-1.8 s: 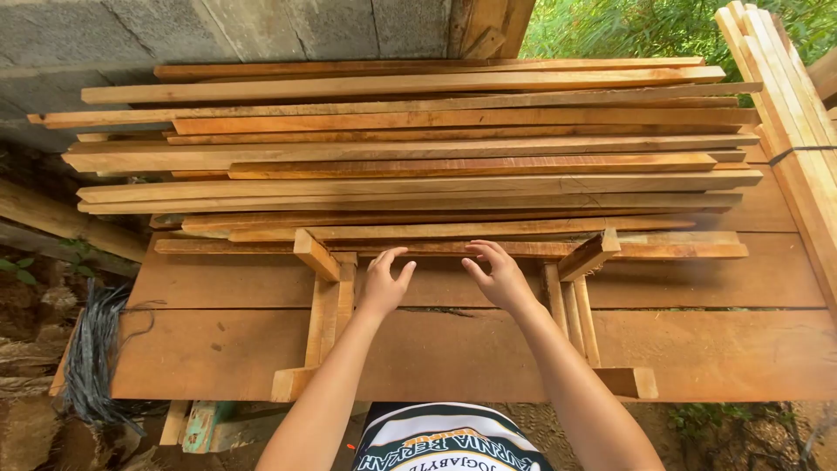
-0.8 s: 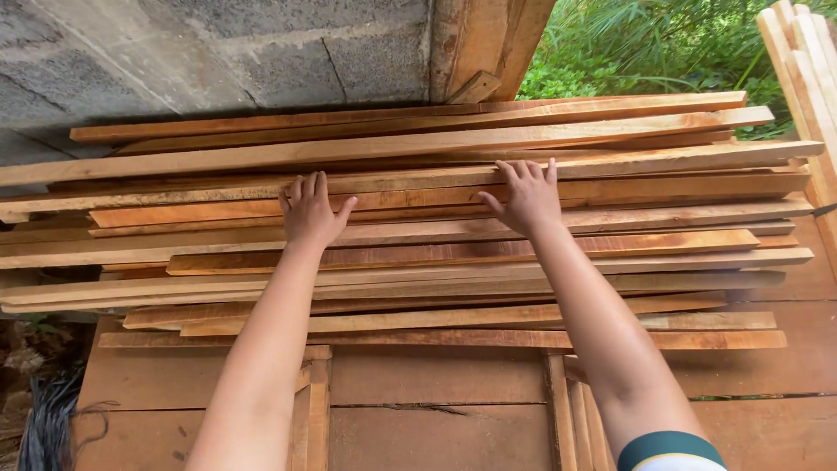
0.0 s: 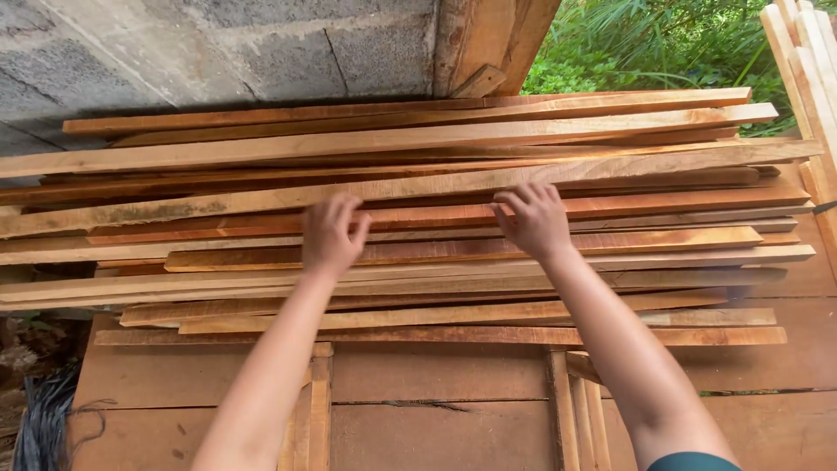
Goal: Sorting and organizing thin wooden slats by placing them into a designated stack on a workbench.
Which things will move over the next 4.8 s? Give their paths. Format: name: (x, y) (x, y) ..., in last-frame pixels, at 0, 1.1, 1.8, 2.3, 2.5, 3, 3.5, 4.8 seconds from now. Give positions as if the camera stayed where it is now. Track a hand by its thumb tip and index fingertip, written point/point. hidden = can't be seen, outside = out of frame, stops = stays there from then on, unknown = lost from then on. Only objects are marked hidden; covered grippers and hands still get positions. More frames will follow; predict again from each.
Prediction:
reddish-orange wooden slat: (451, 215) (445, 387) (441, 429) (438, 398) (440, 400) outside outside outside
left hand: (369, 213)/(363, 196) (379, 390)/(377, 357) (384, 431)/(385, 405) (381, 404)/(384, 381) (384, 404)/(385, 379) (392, 468)/(383, 444) outside outside
right hand: (496, 205)/(495, 195) (522, 368)/(523, 331) (497, 427)/(497, 395) (481, 407)/(480, 385) (481, 405)/(480, 384) (482, 467)/(482, 445) outside outside

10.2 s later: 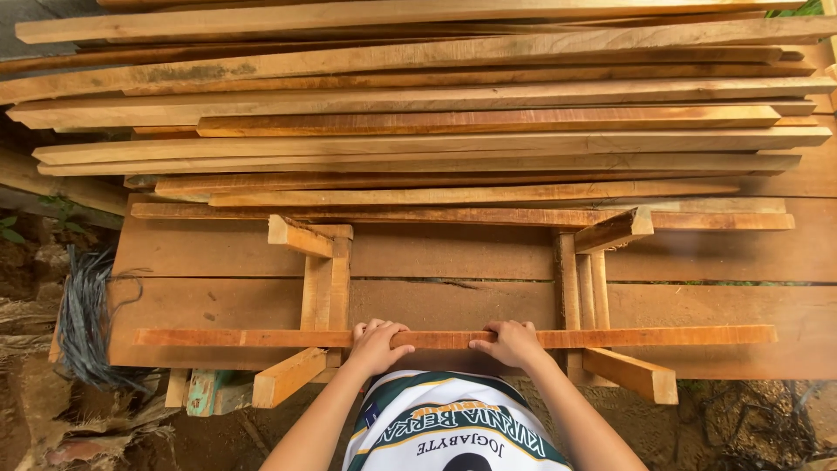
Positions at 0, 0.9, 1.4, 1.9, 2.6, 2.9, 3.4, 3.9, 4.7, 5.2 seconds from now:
pale yellow wooden slat: (471, 195) (471, 195) (471, 195) (471, 195) (479, 219) (490, 211) (459, 202) (429, 284) (451, 266) (450, 287)
left hand: (410, 349)/(407, 333) (400, 268)/(395, 255) (390, 237)/(382, 214) (403, 228)/(391, 194) (394, 229)/(395, 216) (399, 225)/(398, 212) (433, 215)/(393, 203) (424, 293)/(395, 289) (406, 280)/(399, 256) (415, 298)/(412, 277)
right hand: (472, 343)/(483, 336) (478, 256)/(491, 231) (487, 234)/(493, 211) (480, 219)/(497, 191) (493, 235)/(499, 220) (492, 225)/(510, 207) (504, 215)/(535, 189) (476, 293)/(495, 278) (469, 279)/(477, 259) (464, 295)/(473, 282)

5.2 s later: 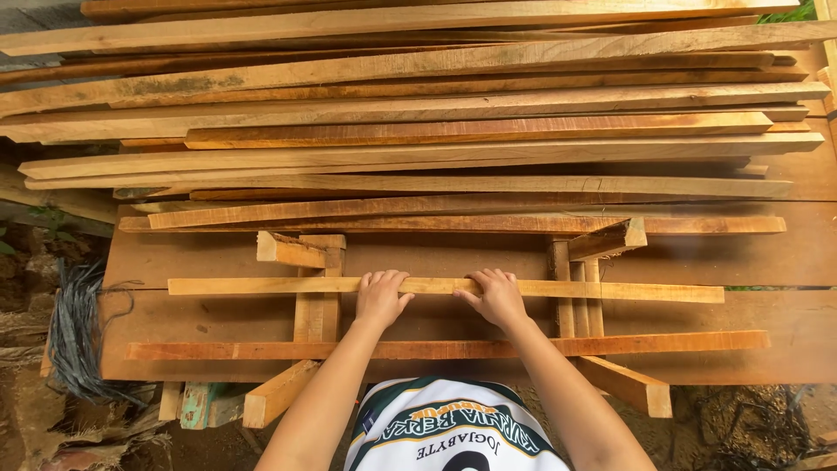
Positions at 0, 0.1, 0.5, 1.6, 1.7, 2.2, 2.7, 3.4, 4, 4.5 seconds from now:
reddish-orange wooden slat: (447, 349) (447, 349) (447, 349) (447, 349) (447, 349) (447, 349) (448, 344) (451, 343) (450, 345) (447, 316)
pale yellow wooden slat: (445, 285) (443, 295) (444, 314) (450, 320) (451, 321) (454, 330) (456, 328) (457, 326) (456, 328) (454, 298)
left hand: (410, 297)/(407, 276) (411, 306)/(405, 286) (411, 329)/(402, 308) (419, 335)/(415, 313) (418, 334)/(414, 312) (418, 340)/(412, 318) (420, 359)/(412, 318) (400, 352)/(413, 324) (414, 364)/(412, 316) (407, 325)/(405, 285)
right hand: (459, 293)/(467, 280) (458, 302)/(467, 288) (454, 322)/(464, 307) (467, 328)/(476, 315) (468, 328)/(477, 315) (471, 341)/(482, 328) (463, 355)/(477, 321) (485, 358)/(479, 316) (474, 365)/(477, 321) (467, 334)/(472, 288)

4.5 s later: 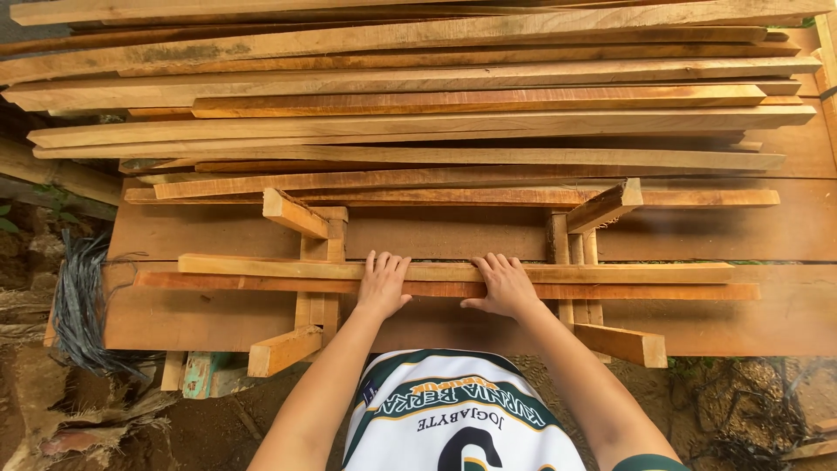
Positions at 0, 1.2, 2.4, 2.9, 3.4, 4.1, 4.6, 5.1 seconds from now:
reddish-orange wooden slat: (447, 289) (448, 267) (453, 296) (451, 292) (449, 294) (449, 294) (447, 285) (452, 286)
pale yellow wooden slat: (454, 272) (457, 313) stops
left hand: (407, 299)/(406, 259) (414, 322)/(411, 301) (415, 320)/(397, 284) (413, 319)/(393, 284) (418, 316)/(397, 287) (416, 318)/(394, 294) (416, 318)/(393, 296) (413, 202)/(402, 171)
right hand: (466, 306)/(472, 261) (463, 322)/(473, 303) (461, 298)/(472, 294) (459, 300)/(466, 285) (451, 304)/(469, 290) (445, 308)/(471, 298) (441, 278)/(460, 282) (481, 192)/(492, 166)

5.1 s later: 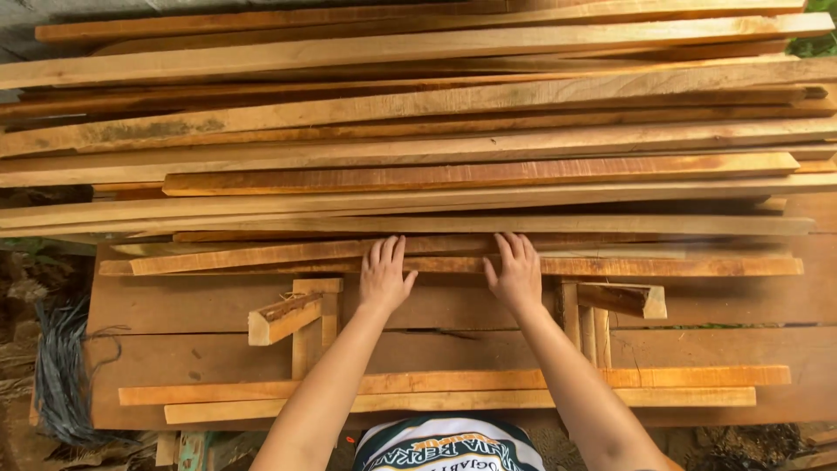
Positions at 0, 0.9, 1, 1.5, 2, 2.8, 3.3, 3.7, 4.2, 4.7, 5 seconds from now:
brown saw-marked wooden slat: (481, 174) (490, 175) (485, 186) (467, 238) (427, 320) (447, 299) (443, 348) (443, 352) (448, 350) stops
left hand: (414, 272)/(401, 239) (401, 204)/(384, 171) (394, 204)/(384, 177) (421, 260)/(417, 227) (433, 334)/(419, 316) (419, 312)/(418, 289) (430, 386)/(415, 333) (432, 394)/(404, 335) (431, 391)/(405, 335) stops
right hand: (486, 261)/(498, 236) (506, 200)/(527, 168) (514, 203)/(524, 171) (499, 258)/(507, 233) (485, 338)/(488, 310) (465, 313)/(467, 290) (460, 357)/(465, 338) (459, 362)/(467, 343) (459, 363)/(466, 343) (456, 354)/(470, 340) (452, 359)/(471, 340)

